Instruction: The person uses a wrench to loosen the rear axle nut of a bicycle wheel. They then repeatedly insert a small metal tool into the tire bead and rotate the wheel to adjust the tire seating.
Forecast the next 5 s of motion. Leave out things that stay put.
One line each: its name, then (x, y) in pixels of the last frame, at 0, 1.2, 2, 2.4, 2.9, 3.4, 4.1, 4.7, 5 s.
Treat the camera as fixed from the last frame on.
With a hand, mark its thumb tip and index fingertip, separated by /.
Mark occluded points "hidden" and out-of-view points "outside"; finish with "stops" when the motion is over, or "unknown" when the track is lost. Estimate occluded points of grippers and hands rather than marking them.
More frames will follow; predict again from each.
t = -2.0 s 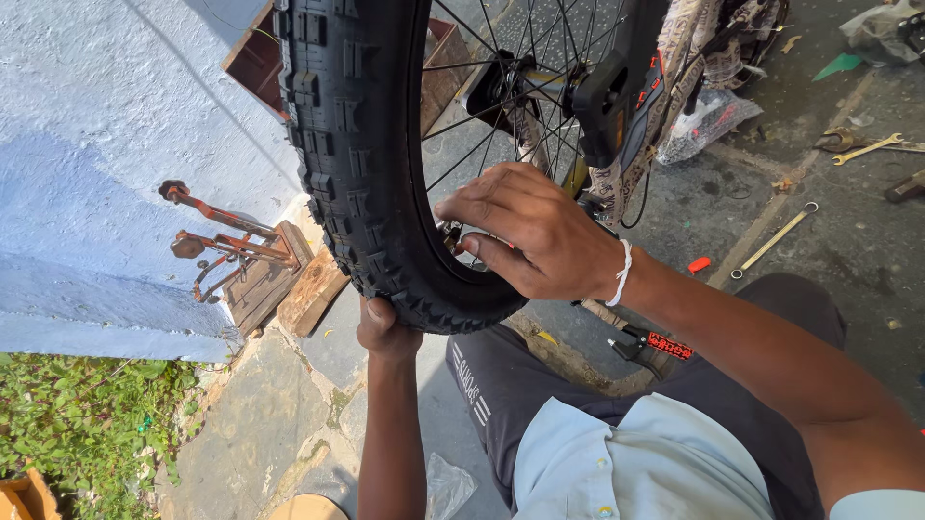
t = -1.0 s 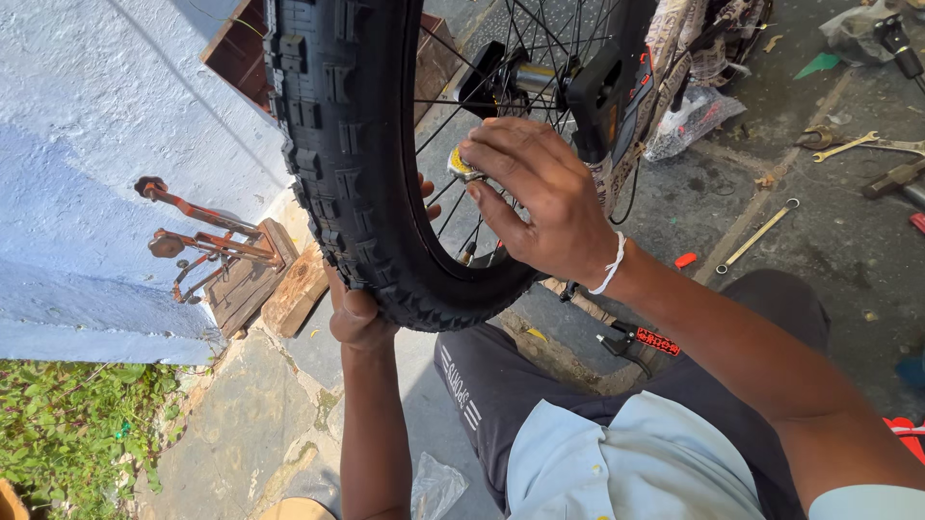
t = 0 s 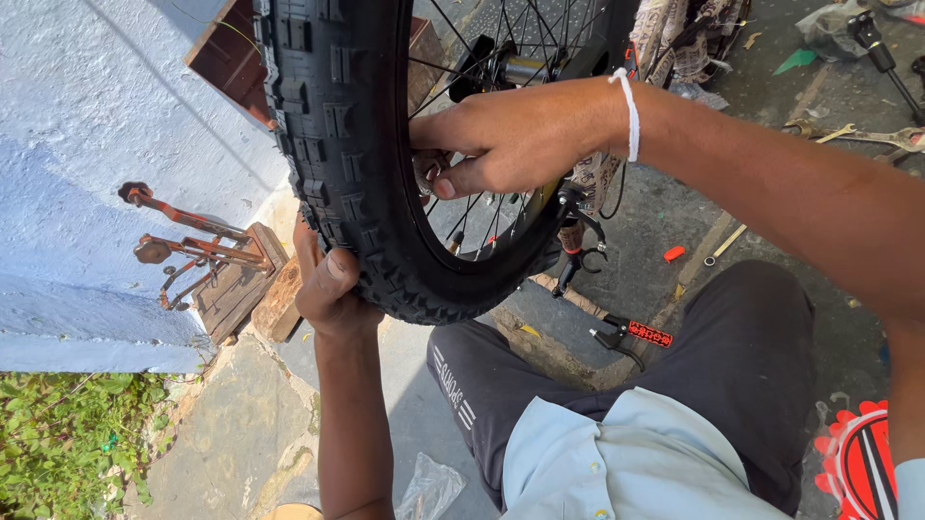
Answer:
fat black bicycle wheel: (364, 152) (363, 142) (339, 184) (433, 160) (470, 160) (485, 156) (493, 155) (483, 169) (470, 182)
small round metal spoke wrench: (431, 173) (422, 175) (434, 72) (685, 243) (671, 246) (578, 242) (557, 181) (553, 186) (551, 191)
left hand: (343, 260)/(362, 175) (353, 262)/(367, 188) (292, 161)/(218, 82) (510, 240)/(479, 226) (499, 166)/(484, 164) (490, 162)/(481, 164) (488, 157)/(488, 166) (433, 257)/(459, 242) (432, 297)/(450, 263)
right hand: (447, 199)/(424, 185) (430, 196)/(420, 147) (444, 129)/(469, 89) (671, 247)/(676, 235) (668, 261)/(672, 251) (572, 264)/(584, 244) (581, 192)/(562, 182) (581, 190)/(556, 186) (579, 194)/(555, 188)

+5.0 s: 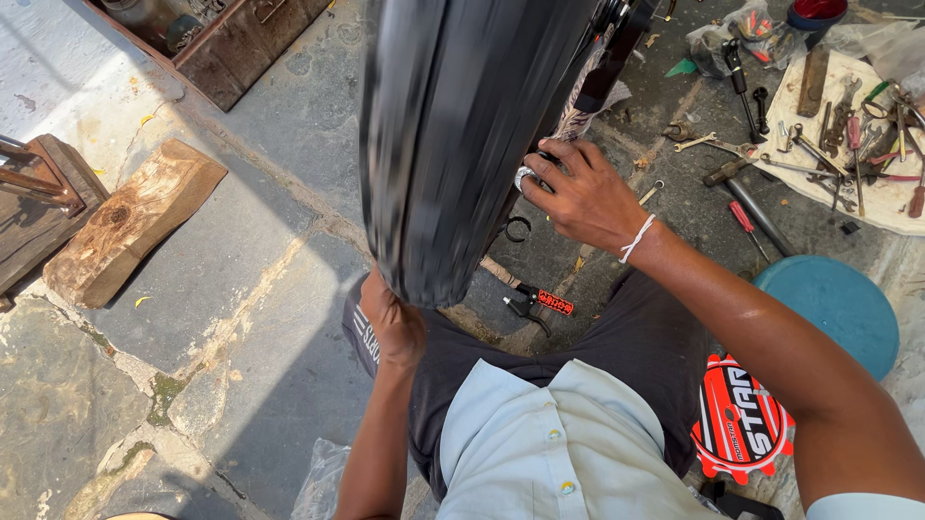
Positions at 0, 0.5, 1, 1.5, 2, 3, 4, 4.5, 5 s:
fat black bicycle wheel: (455, 144) (426, 143) (388, 117) (433, 47) (426, 33) (425, 26) (379, 33) (375, 40) (407, 79)
small round metal spoke wrench: (525, 179) (520, 173) (493, 215) (485, 117) (486, 115) (485, 107) (468, 153) (452, 167) (457, 176)
left hand: (384, 266)/(403, 231) (508, 231)/(494, 210) (459, 300)/(410, 238) (380, 246)/(400, 132) (361, 230)/(402, 128) (346, 182)/(372, 61) (311, 291)/(380, 188) (316, 278)/(360, 170) (347, 275)/(388, 165)
right hand: (551, 190)/(531, 177) (549, 192)/(526, 177) (491, 243)/(506, 206) (481, 177)/(496, 94) (487, 154)/(503, 114) (493, 130)/(505, 95) (469, 194)/(452, 122) (454, 170)/(468, 140) (473, 196)/(473, 154)

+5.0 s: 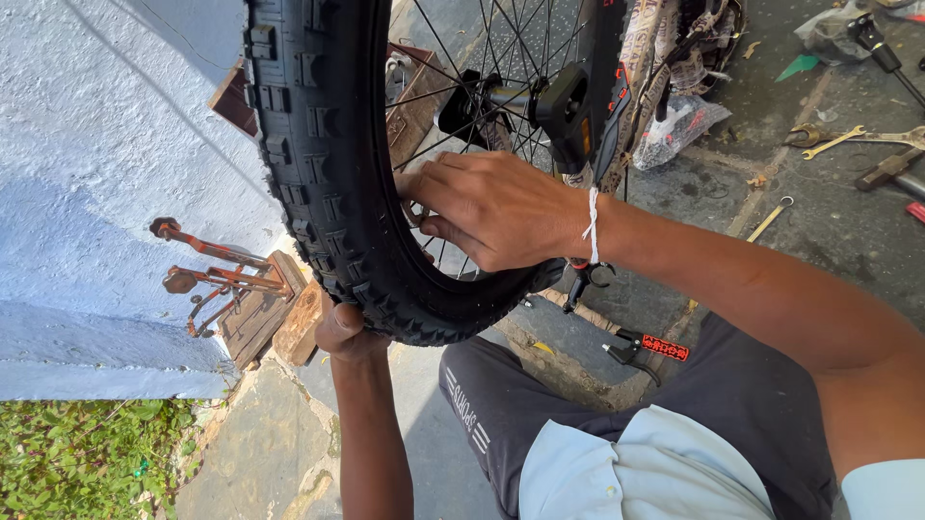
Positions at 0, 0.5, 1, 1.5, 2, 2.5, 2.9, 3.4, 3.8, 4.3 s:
fat black bicycle wheel: (353, 162) (341, 157) (340, 156) (342, 155) (363, 185) (435, 201) (447, 199) (433, 211) (411, 220) (420, 209)
small round metal spoke wrench: (413, 214) (413, 205) (405, 211) (404, 201) (510, 183) (567, 195) (540, 200) (542, 196) (541, 195) (539, 186)
left hand: (344, 310)/(372, 222) (342, 323)/(377, 222) (344, 319)/(368, 227) (356, 308)/(377, 222) (409, 273)/(326, 232) (507, 329)/(499, 324) (515, 325)/(515, 325) (473, 335)/(458, 301) (412, 374)/(411, 300) (529, 296)/(491, 269)
right hand: (435, 224)/(420, 193) (430, 203)/(427, 179) (414, 235)/(397, 196) (418, 236)/(413, 202) (512, 214)/(524, 182) (582, 214)/(570, 195) (577, 208)/(544, 200) (578, 204)/(547, 196) (575, 201)/(546, 194) (575, 195)/(547, 185)

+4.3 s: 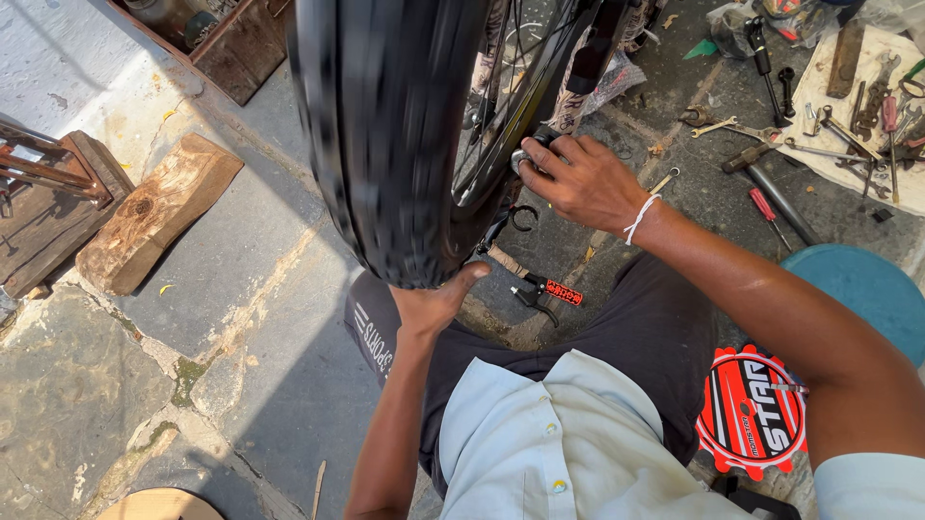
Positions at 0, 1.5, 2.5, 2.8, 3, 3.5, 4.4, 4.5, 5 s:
fat black bicycle wheel: (397, 137) (417, 127) (400, 48) outside (404, 1) outside (381, 155) (393, 152) (449, 97)
small round metal spoke wrench: (520, 160) (526, 167) (495, 102) (477, 109) (482, 108) (507, 99) (545, 95) (549, 94) (569, 92)
left hand: (491, 267)/(454, 229) (495, 240)/(468, 217) (373, 262)/(367, 134) (364, 220)/(395, 122) (358, 229)/(385, 111) (404, 258)/(387, 103) (363, 233)/(357, 109) (388, 247)/(374, 110) (437, 203)/(422, 94)
right hand: (550, 182)/(530, 162) (559, 194)/(531, 169) (480, 158)/(493, 57) (485, 148)/(494, 61) (490, 144)/(496, 80) (503, 101)/(525, 80) (521, 124)/(519, 46) (544, 114)/(542, 58) (556, 130)/(595, 79)

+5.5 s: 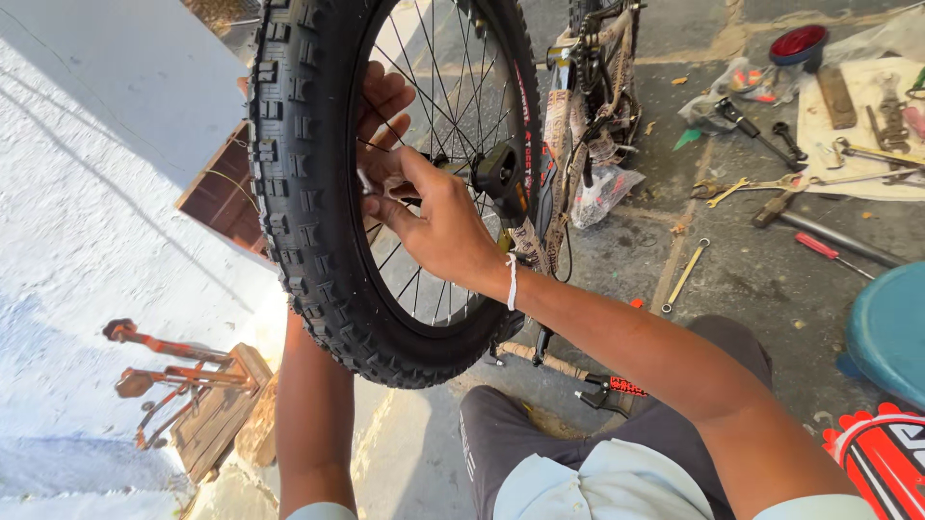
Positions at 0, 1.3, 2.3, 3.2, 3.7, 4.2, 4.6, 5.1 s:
fat black bicycle wheel: (332, 188) (393, 272) (434, 272) (447, 277) (428, 276) (425, 272) (341, 255) (320, 257)
small round metal spoke wrench: (366, 182) (569, 347) hidden hidden hidden (514, 285) (505, 289) (500, 291)
left hand: (370, 189)/(371, 82) (366, 288)/(387, 258) (397, 268)/(414, 244) (438, 387)/(434, 360) (445, 420)/(435, 393) (456, 357)/(437, 334) (313, 445)/(265, 400) (376, 356)/(286, 316)
right hand: (362, 193)/(368, 159) (570, 355)/(569, 351) (517, 294)/(529, 296) (514, 275)/(527, 280) (502, 274)/(522, 274) (504, 275)/(521, 281) (485, 277)/(511, 284) (482, 277)/(507, 284)

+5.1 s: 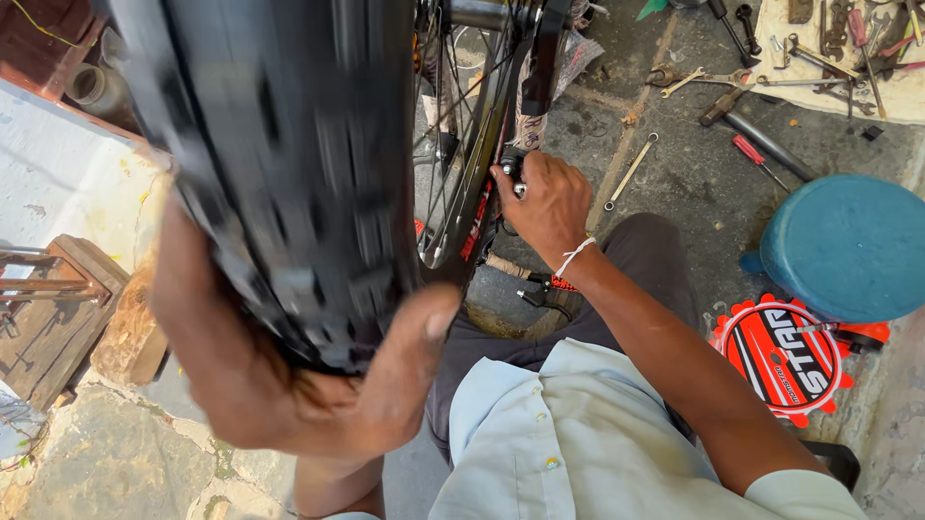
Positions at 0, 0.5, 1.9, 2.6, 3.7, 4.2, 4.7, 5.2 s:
fat black bicycle wheel: (311, 166) (301, 186) (154, 123) (186, 149) (141, 149) (116, 165) (140, 139) (188, 128)
small round metal spoke wrench: (519, 189) (516, 198) (269, 211) (280, 160) (288, 218) (267, 215) (277, 214) (370, 119)
left hand: (427, 330)/(265, 272) (508, 251)/(453, 197) (209, 381)/(177, 213) (219, 343)/(170, 183) (179, 367)/(180, 230) (156, 375)/(159, 227) outside/(147, 193) outside
right hand: (495, 170)/(529, 180) (492, 179)/(525, 188) (298, 232)/(274, 184) (290, 207)/(290, 173) (287, 260)/(274, 195) (281, 232)/(280, 200) (281, 257)/(262, 188) (372, 166)/(385, 118)

